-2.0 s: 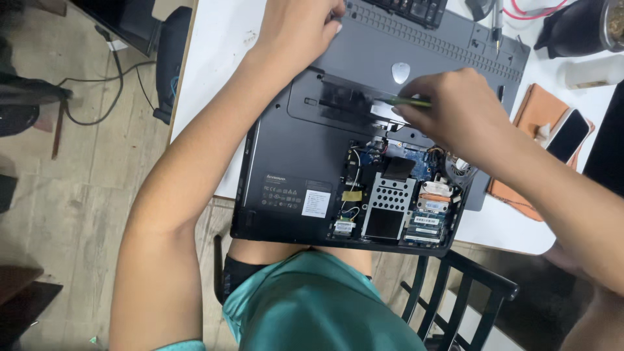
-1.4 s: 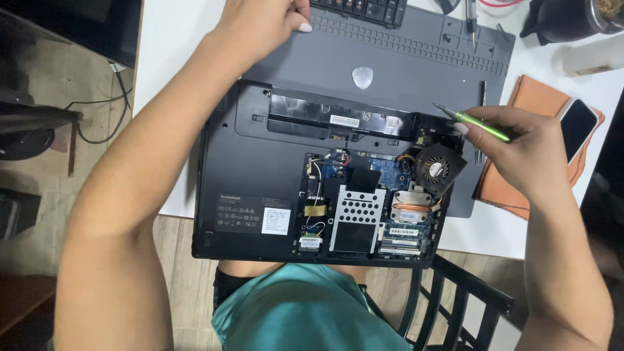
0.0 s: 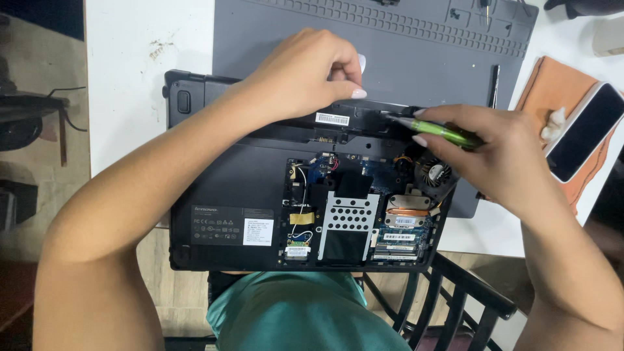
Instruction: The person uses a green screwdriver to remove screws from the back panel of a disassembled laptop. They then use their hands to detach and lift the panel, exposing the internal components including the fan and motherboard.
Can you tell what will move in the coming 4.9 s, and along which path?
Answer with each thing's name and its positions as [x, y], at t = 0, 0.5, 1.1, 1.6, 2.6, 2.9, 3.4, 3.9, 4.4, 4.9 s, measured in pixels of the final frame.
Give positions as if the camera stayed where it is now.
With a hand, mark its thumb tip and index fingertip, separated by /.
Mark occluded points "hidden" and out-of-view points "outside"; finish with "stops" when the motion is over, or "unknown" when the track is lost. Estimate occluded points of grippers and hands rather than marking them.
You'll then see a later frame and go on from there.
green screwdriver: [434, 129] [401, 120] [397, 117] [391, 116] [386, 109] [383, 109] [378, 110] [386, 118] [377, 112] [372, 116]
left hand: [360, 96]/[352, 95] [329, 94]/[333, 95] [333, 100]/[333, 99] [342, 111]/[351, 107] [372, 119]/[356, 113] [374, 125]/[360, 118] [374, 114]/[355, 113] [379, 122]/[355, 117] [347, 103]/[348, 92] [337, 97]/[333, 98]
right hand: [423, 142]/[422, 117] [390, 130]/[387, 113] [385, 128]/[385, 110] [386, 116]/[384, 111] [374, 119]/[401, 102] [417, 123]/[417, 127] [403, 125]/[414, 112] [379, 121]/[410, 124] [384, 101]/[423, 126] [407, 117]/[413, 121]

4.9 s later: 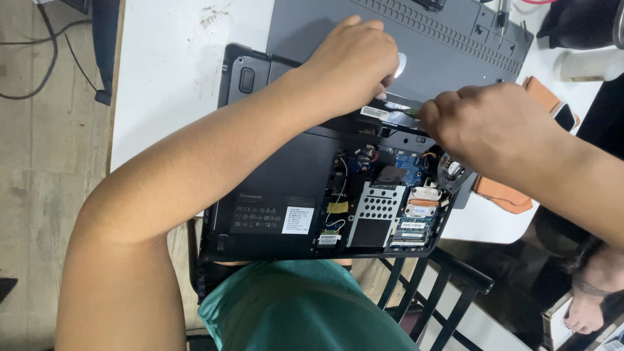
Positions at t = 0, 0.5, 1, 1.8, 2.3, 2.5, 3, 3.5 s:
left hand: [378, 92]/[375, 92] [375, 89]/[373, 94] [369, 88]/[372, 92] [375, 82]/[377, 87] [380, 82]/[383, 80] [378, 83]/[379, 83] [385, 85]/[383, 78] [386, 83]/[385, 76]
right hand: [448, 117]/[453, 121] [445, 127]/[453, 116] [440, 117]/[449, 125] [451, 117]/[452, 125] [438, 126]/[441, 112] [439, 110]/[441, 123] [434, 121]/[436, 121] [442, 122]/[445, 116]

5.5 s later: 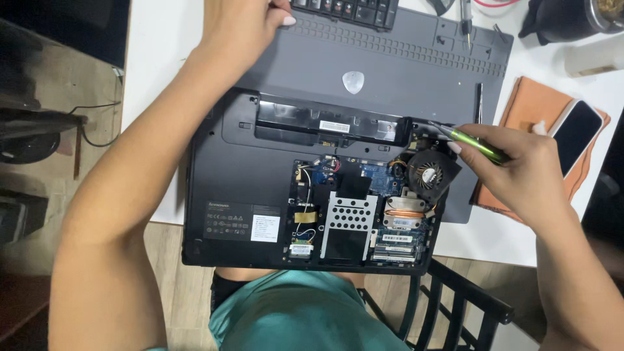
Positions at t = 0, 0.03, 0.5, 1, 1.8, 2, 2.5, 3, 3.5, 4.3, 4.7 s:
green screwdriver: [470, 141] [471, 143] [493, 146] [484, 147] [466, 141] [443, 133] [422, 130] stops
left hand: [288, 14]/[281, 16] [288, 14]/[281, 16] [319, 18]/[312, 19] [392, 120]/[397, 122] [384, 126]/[404, 110] [385, 125]/[394, 116] [386, 125]/[387, 122] [388, 128]/[387, 127] [387, 130]/[389, 121] [390, 130]/[389, 127] [389, 136]/[393, 121]
right hand: [458, 146]/[459, 132] [459, 147]/[461, 133] [480, 151]/[485, 134] [475, 151]/[477, 136] [453, 149]/[457, 136] [432, 139]/[435, 123] [419, 133]/[422, 122] [424, 135]/[427, 120] [419, 136]/[421, 125] [423, 134]/[425, 120] [417, 135]/[422, 120]

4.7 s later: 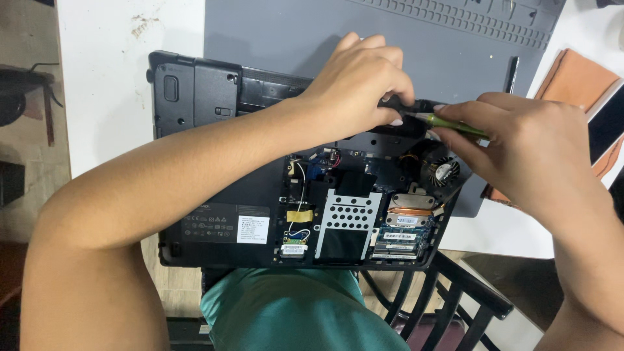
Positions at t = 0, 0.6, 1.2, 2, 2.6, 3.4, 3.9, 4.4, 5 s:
green screwdriver: [447, 123] [439, 124] [422, 117] [423, 115] [424, 113] [440, 107] [429, 111] [432, 115] [434, 116]
left hand: [402, 125]/[408, 107] [400, 123]/[404, 106] [396, 114]/[399, 108] [398, 109]/[406, 103] [408, 108]/[395, 114] [429, 139]/[426, 109] [416, 118]/[401, 116] [418, 103]/[400, 117] [421, 121]/[402, 118]
right hand: [438, 129]/[446, 111] [438, 125]/[442, 116] [425, 124]/[459, 137] [425, 113]/[457, 123] [414, 120]/[458, 122] [448, 107]/[474, 131] [430, 129]/[468, 122] [454, 115]/[478, 127] [477, 123]/[459, 121]

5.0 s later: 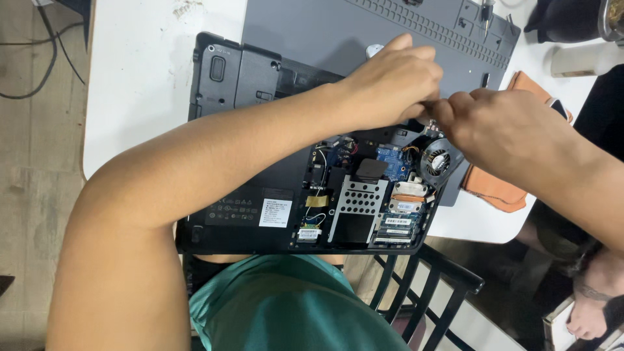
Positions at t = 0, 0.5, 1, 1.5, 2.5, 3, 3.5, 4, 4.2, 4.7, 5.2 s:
green screwdriver: [439, 111] [441, 111] hidden hidden [434, 110] [427, 111] [419, 112] [418, 113] [419, 114] [461, 118] [500, 142]
left hand: [425, 116]/[411, 112] [429, 123]/[414, 114] [424, 121]/[416, 110] [424, 123]/[422, 116] [424, 120]/[425, 107] [425, 116]/[419, 116] [370, 58]/[381, 77] [375, 64]/[387, 75] [375, 66]/[386, 75] [391, 67]/[392, 71] [443, 193]/[478, 145]
right hand: [471, 119]/[457, 117] [436, 115]/[463, 141] [439, 116]/[471, 139] [467, 123]/[472, 138] [438, 120]/[474, 134] [442, 119]/[475, 137] [463, 111]/[464, 126] [465, 122]/[461, 133] [456, 129]/[457, 133] [460, 126]/[476, 122] [492, 149]/[495, 143]

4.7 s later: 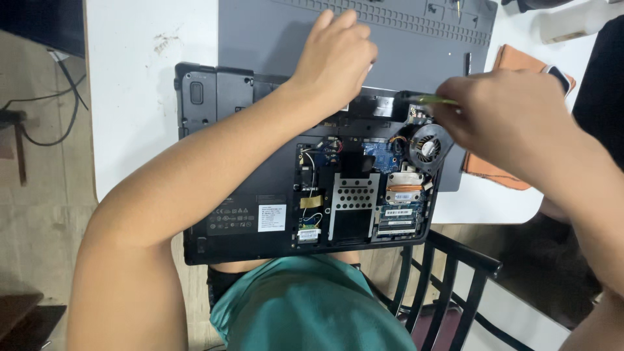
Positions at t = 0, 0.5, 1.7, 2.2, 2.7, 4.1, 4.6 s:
green screwdriver: [435, 99] [485, 118] [461, 128] [462, 142] stops
laptop cooling fan: [429, 147] [429, 149] [378, 150] [361, 149] stops
left hand: [365, 61]/[366, 66] [432, 177]/[458, 123] [395, 173]/[375, 128] [369, 179]/[354, 125] [408, 87]/[369, 89] [435, 49]/[434, 29] [459, 36]/[458, 33]
right hand: [438, 107]/[455, 101] [482, 126]/[485, 119] [454, 138]/[470, 138] [469, 48]/[475, 46] outside [460, 11]/[452, 32] [454, 45]/[451, 54]

